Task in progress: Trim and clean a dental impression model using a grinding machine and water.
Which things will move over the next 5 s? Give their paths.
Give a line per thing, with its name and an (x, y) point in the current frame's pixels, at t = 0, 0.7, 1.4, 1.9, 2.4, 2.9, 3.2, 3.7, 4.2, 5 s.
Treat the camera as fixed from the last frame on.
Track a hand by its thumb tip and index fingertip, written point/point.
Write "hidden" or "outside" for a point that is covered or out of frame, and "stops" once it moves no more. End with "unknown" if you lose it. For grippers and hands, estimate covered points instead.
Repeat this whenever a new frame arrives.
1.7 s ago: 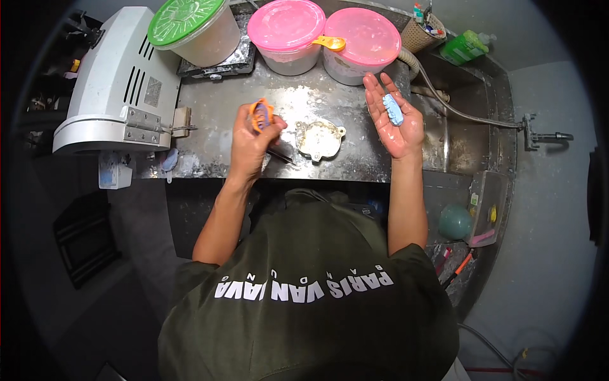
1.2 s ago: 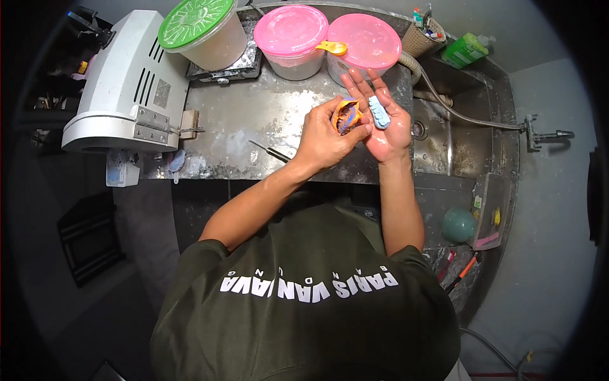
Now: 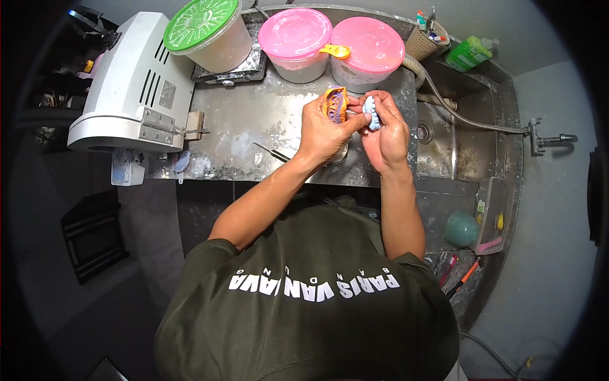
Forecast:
orange dental impression in blue-handled tray: (335, 105) (334, 93) (398, 97) (429, 92) (453, 103) (478, 109) (479, 107) (477, 108) (471, 112) (458, 113)
light blue dental cast: (371, 113) (379, 113) (535, 156) (501, 133) (483, 128) (484, 139) (484, 136) (483, 134) (478, 131) (529, 150)
metal faucet handle: (538, 151) (538, 151) (543, 148) (546, 140) stops
left hand: (369, 116)/(358, 105) (362, 101)/(356, 97) (413, 118)/(406, 107) (441, 104)/(437, 101) (463, 117)/(459, 112) (486, 126)/(486, 126) (485, 116)/(485, 122) (483, 118)/(484, 122) (476, 115)/(476, 118) (463, 117)/(461, 118)
right hand: (380, 97)/(373, 94) (383, 99)/(372, 98) (542, 153)/(540, 154) (504, 128)/(502, 128) (489, 119)/(487, 117) (491, 135)/(485, 134) (488, 132)/(484, 128) (487, 130)/(485, 125) (485, 126)/(483, 120) (534, 138)/(532, 135)

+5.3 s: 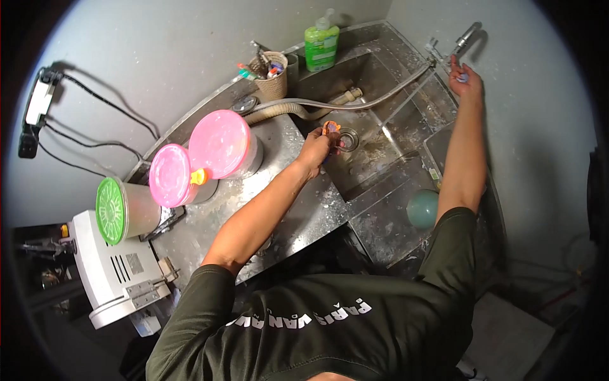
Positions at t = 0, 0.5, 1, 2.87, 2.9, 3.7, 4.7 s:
orange dental impression in blue-handled tray: (331, 130) (314, 133) (307, 143) (205, 227) (198, 240) (214, 306) (235, 354)
light blue dental cast: (463, 77) (373, 123) (362, 135) (368, 172) (368, 172) hidden hidden
left hand: (337, 128)/(337, 130) (312, 126)/(321, 126) (300, 129)/(313, 130) (203, 233)/(221, 193) (192, 246)/(216, 210) (213, 325)/(196, 306) (250, 363)/(244, 359)
right hand: (461, 63)/(455, 59) (373, 107)/(371, 110) (365, 124)/(353, 117) (360, 192)/(354, 178) (349, 178)/(347, 166) (213, 306)/(216, 304) (230, 358)/(236, 356)

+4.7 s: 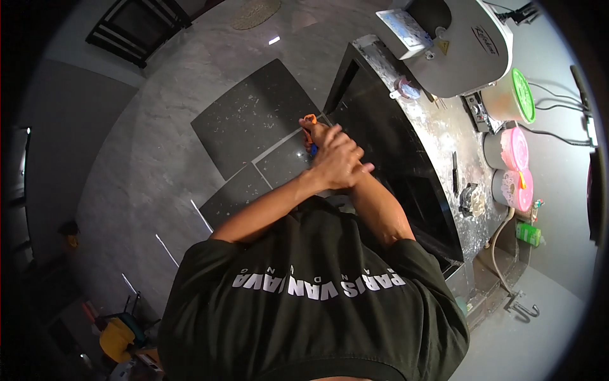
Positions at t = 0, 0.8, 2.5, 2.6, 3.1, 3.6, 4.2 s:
orange dental impression in blue-handled tray: (309, 130) (301, 150) (287, 156) (289, 157) (302, 161) stops
light blue dental cast: hidden (318, 154) (360, 140) (360, 140) (342, 141) (353, 158) (331, 190)
left hand: (369, 173)/(358, 159) (292, 141)/(303, 138) (272, 138)/(292, 127) (275, 143)/(294, 130) (305, 151)/(317, 136) (298, 153)/(317, 132) (289, 147)/(299, 135)
right hand: (299, 121)/(303, 131) (304, 161)/(309, 142) (357, 148)/(355, 130) (361, 144)/(361, 130) (345, 143)/(339, 125) (351, 149)/(345, 145) (327, 166)/(324, 182)

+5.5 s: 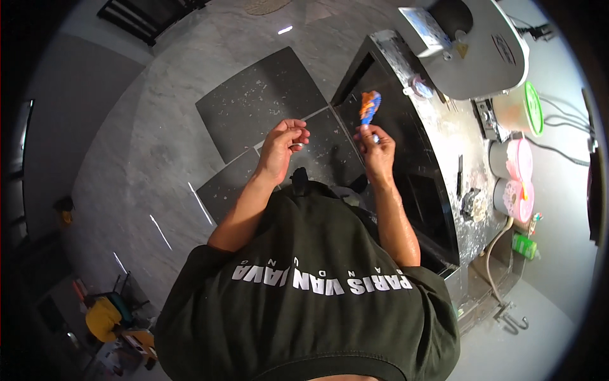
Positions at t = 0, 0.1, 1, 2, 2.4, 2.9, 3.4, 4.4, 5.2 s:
orange dental impression in blue-handled tray: (369, 105) (345, 106) (213, 97) (101, 91) (75, 99) (56, 114) (47, 132) (36, 181) (34, 218)
light blue dental cast: (375, 138) (357, 139) (237, 84) (106, 78) (75, 92) (54, 112) (47, 130) (35, 180) (35, 216)
left hand: (298, 129)/(304, 125) (296, 132)/(302, 127) (199, 98)/(215, 90) (97, 92)/(101, 88) (72, 100)/(76, 97) (54, 117)/(56, 114) (46, 133)/(47, 132) (35, 181)/(36, 182) (34, 217)/(35, 218)
right hand: (363, 126)/(357, 131) (342, 128)/(337, 133) (225, 94)/(216, 84) (105, 75)/(105, 78) (74, 91)/(75, 90) (53, 112)/(53, 111) (47, 129)/(47, 128) (35, 178)/(34, 177) (35, 214)/(35, 214)

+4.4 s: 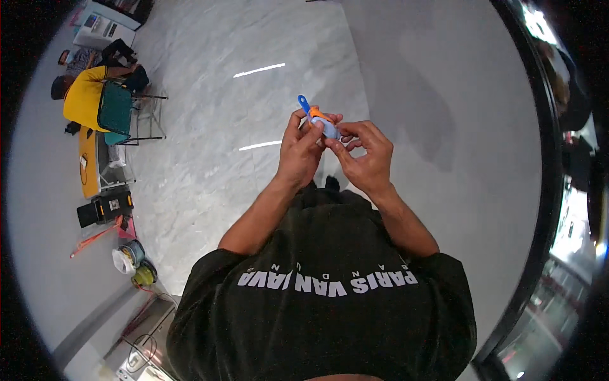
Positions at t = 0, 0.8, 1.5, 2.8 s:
orange dental impression in blue-handled tray: (319, 120) outside outside hidden
light blue dental cast: (325, 128) outside outside hidden
left hand: (319, 121)/(317, 107) outside outside unknown
right hand: (330, 141)/(339, 126) outside outside unknown

